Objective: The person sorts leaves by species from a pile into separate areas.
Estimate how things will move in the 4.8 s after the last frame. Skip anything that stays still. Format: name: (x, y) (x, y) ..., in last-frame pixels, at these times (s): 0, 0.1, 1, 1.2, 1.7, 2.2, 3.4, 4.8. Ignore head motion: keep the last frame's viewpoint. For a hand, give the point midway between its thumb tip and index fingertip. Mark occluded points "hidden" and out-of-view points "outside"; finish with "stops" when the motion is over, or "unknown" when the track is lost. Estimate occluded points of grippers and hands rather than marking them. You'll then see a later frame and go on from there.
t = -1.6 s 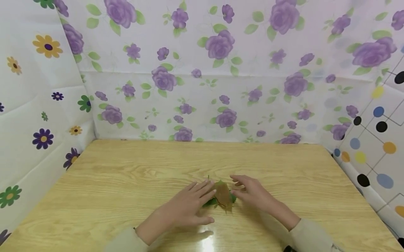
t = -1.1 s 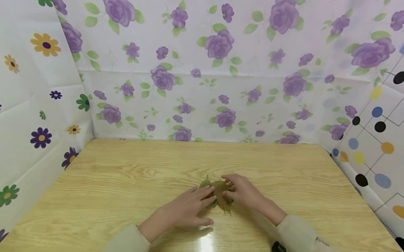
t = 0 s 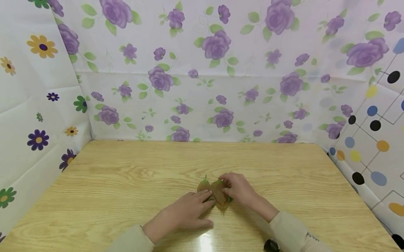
reddish-brown leaf: (218, 193) (219, 191) (224, 183) (227, 178) (234, 176) (248, 171) (286, 170) (286, 171)
left hand: (212, 209) (212, 209) (212, 209) (211, 209) (211, 209) (212, 209) (212, 208) (215, 192)
right hand: (218, 183) (219, 182) (226, 174) (228, 171) (234, 167) (247, 162) (285, 164) (284, 166)

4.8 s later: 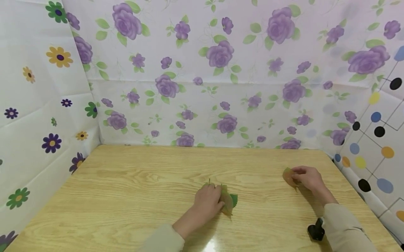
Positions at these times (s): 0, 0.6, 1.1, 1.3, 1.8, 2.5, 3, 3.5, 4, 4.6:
reddish-brown leaf: (226, 202) (225, 199) (228, 194) (230, 190) (236, 184) (255, 169) (270, 174) (275, 174) stops
left hand: (218, 197) (217, 197) (221, 188) (223, 187) (229, 179) (247, 165) (261, 169) (266, 170) (264, 172) (261, 170)

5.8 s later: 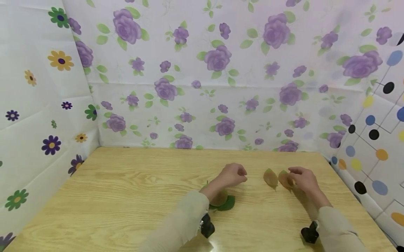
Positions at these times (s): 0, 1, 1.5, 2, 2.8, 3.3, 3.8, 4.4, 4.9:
reddish-brown leaf: (206, 193) (206, 193) (206, 195) (205, 195) (202, 188) (219, 175) (240, 171) (252, 162) (253, 160)
left hand: (242, 175) (209, 186) (201, 190) (202, 189) (198, 182) (214, 171) (233, 167) (244, 160) (244, 158)
right hand: (284, 169) (225, 190) (214, 202) (212, 204) (212, 205) (213, 205) (213, 205) (218, 209) (217, 208)

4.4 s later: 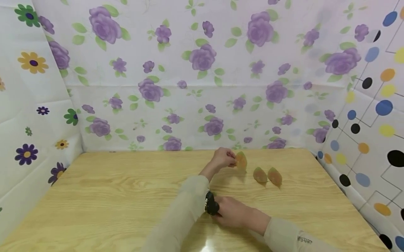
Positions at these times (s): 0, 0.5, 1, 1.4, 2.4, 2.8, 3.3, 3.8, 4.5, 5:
reddish-brown leaf: (241, 162) (242, 159) (245, 162) (245, 168) (242, 173) stops
left hand: (233, 160) (233, 158) (237, 161) (236, 166) (224, 163) (208, 164) (195, 175) (191, 181) (190, 191) (190, 194)
right hand: (209, 210) (207, 209) (208, 213) (208, 214) (206, 209) (205, 207) (203, 204) (204, 204) (203, 202) (203, 199)

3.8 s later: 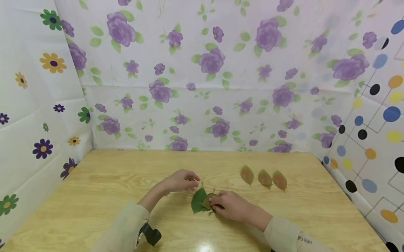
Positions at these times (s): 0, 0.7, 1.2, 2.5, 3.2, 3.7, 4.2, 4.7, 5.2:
reddish-brown leaf: (208, 201) (208, 201) (209, 200) (212, 196) (219, 177) (229, 170) stops
left hand: (197, 180) (195, 190) (195, 193) (193, 209) stops
right hand: (208, 204) (208, 202) (208, 199) (209, 191) (219, 172) (228, 165) (234, 167) (232, 164) (217, 179)

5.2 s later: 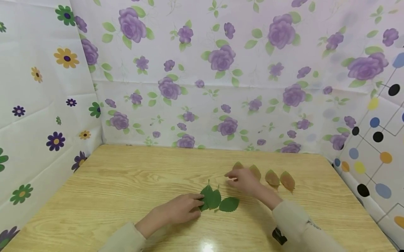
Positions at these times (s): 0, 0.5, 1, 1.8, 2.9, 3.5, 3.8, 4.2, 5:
green leaf: (206, 196) (206, 196) (206, 196) (205, 199) (202, 198) (193, 185) (185, 176) (172, 172) (163, 172)
left hand: (200, 206) (200, 206) (201, 204) (204, 197) (199, 192) (188, 179) (180, 172) (167, 169) (158, 170)
right hand: (223, 177) (217, 203) (217, 207) (217, 208) unknown

